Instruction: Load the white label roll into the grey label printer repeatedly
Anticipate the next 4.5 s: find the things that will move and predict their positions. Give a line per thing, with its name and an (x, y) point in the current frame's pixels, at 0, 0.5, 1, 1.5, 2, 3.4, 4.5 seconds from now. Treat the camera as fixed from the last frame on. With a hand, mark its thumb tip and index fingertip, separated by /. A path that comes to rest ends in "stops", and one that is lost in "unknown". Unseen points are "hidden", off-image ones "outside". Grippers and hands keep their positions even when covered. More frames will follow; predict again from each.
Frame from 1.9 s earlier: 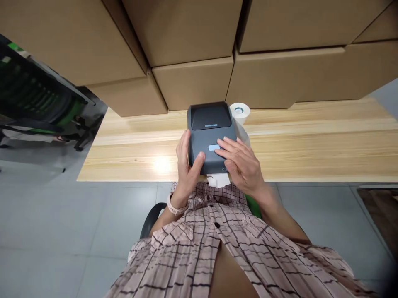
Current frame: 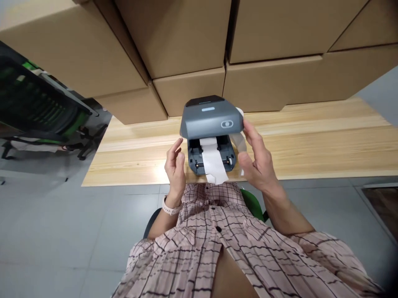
grey label printer: (210, 137) (207, 122) stops
large white label roll: (240, 114) (240, 114) (240, 114) (240, 114) (240, 114) (207, 136) (204, 135)
small white paper roll with black core: (209, 145) (209, 145) (208, 142) (269, 133) (259, 140) stops
left hand: (182, 152)/(181, 140) (198, 137)/(190, 123) (194, 142)/(190, 121) (192, 143)/(190, 122) (192, 142)/(190, 122) (191, 142)/(191, 123) (192, 141)/(192, 125)
right hand: (237, 154)/(243, 117) (220, 90)/(220, 66) (201, 139)/(205, 145) (262, 141)/(251, 128) (264, 134)/(258, 115) (206, 149)/(202, 136) (207, 177)/(201, 164)

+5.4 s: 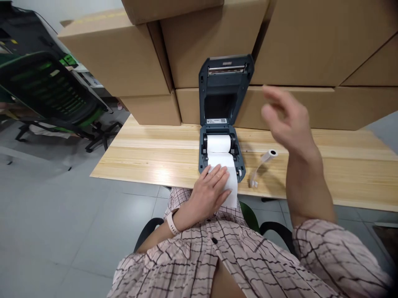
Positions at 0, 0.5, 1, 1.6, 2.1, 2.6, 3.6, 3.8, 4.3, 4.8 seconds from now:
grey label printer: (220, 129) (222, 142) (221, 151) (221, 150) (221, 150) (220, 150) (225, 142) (224, 132) (220, 133) (221, 129)
left hand: (228, 190)/(232, 173) (215, 198)/(223, 195) (214, 156)/(203, 140) (213, 159)/(195, 144) (224, 196)/(221, 206) (190, 181)/(194, 186) (196, 151)/(199, 132) (198, 130)/(196, 119) (204, 149)/(202, 137) (203, 150)/(205, 141)
right hand: (263, 107)/(260, 88) (245, 141)/(234, 130) (234, 164)/(242, 144) (234, 164)/(241, 144) (234, 163)/(243, 142) (228, 162)/(220, 161) (260, 156)/(256, 129) (246, 117)/(259, 82) (225, 103)/(226, 81) (216, 154)/(205, 136)

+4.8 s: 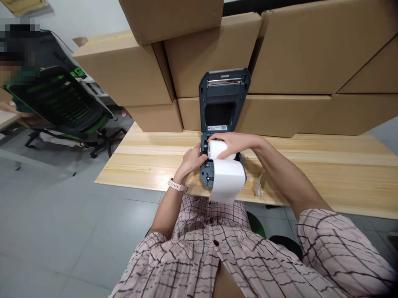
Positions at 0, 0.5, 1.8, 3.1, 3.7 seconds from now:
large white label roll: (220, 150) (255, 137) (247, 140) stops
small white paper roll with black core: hidden hidden (230, 159) (222, 159) (221, 159)
right hand: (217, 159)/(206, 142) (252, 139)/(247, 120) (232, 163)/(218, 151) (213, 191)/(209, 168) (215, 193)/(210, 173)

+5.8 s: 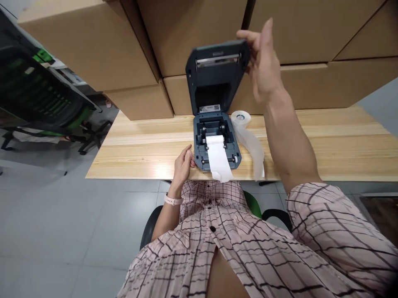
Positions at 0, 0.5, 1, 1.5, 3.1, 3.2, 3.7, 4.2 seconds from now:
grey label printer: (214, 121) (215, 137) (215, 134) (216, 134) (218, 126) (217, 124) (214, 118) (215, 115)
left hand: (191, 148)/(192, 144) (212, 146)/(193, 125) (211, 149)/(189, 128) (208, 154)/(186, 132) (227, 172)/(224, 181) unknown
right hand: (270, 28)/(227, 35) (228, 147)/(215, 135) (229, 149)/(217, 133) (229, 148)/(218, 131) (239, 120)/(242, 69) (239, 111)/(241, 61) (224, 41)/(231, 18) (210, 135)/(205, 137)

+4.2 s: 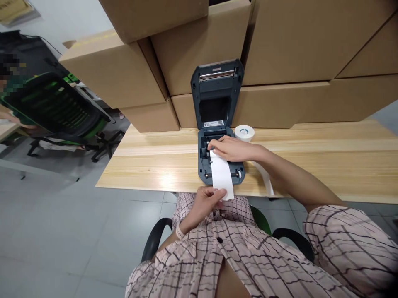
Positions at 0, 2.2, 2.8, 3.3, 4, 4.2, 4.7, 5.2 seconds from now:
large white label roll: (244, 133) hidden (217, 147) stops
small white paper roll with black core: (218, 154) hidden (269, 156) stops
left hand: (223, 189)/(221, 205) (203, 156)/(200, 130) unknown

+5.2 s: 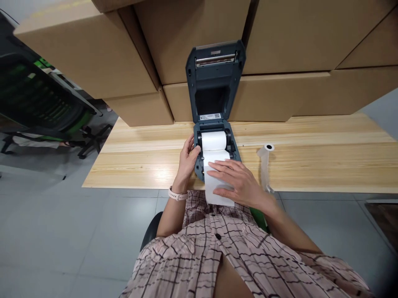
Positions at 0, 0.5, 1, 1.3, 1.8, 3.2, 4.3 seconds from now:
grey label printer: (213, 125) (214, 127) (216, 126) (217, 126) (222, 140) (216, 144) (218, 148)
large white label roll: (214, 141) (214, 142) (215, 143) (216, 142) (219, 149) hidden hidden
left hand: (200, 146)/(195, 133) (212, 171)/(191, 149) (234, 180)/(230, 153) (233, 187)/(229, 156) (226, 199)/(234, 191) (222, 197)/(216, 202) (200, 180)/(192, 159)
right hand: (213, 192)/(206, 175) (249, 25)/(228, 42) (247, 38)/(226, 51) (250, 42)/(226, 52) (246, 132)/(233, 119) (232, 158)/(237, 135) (247, 173)/(243, 154)

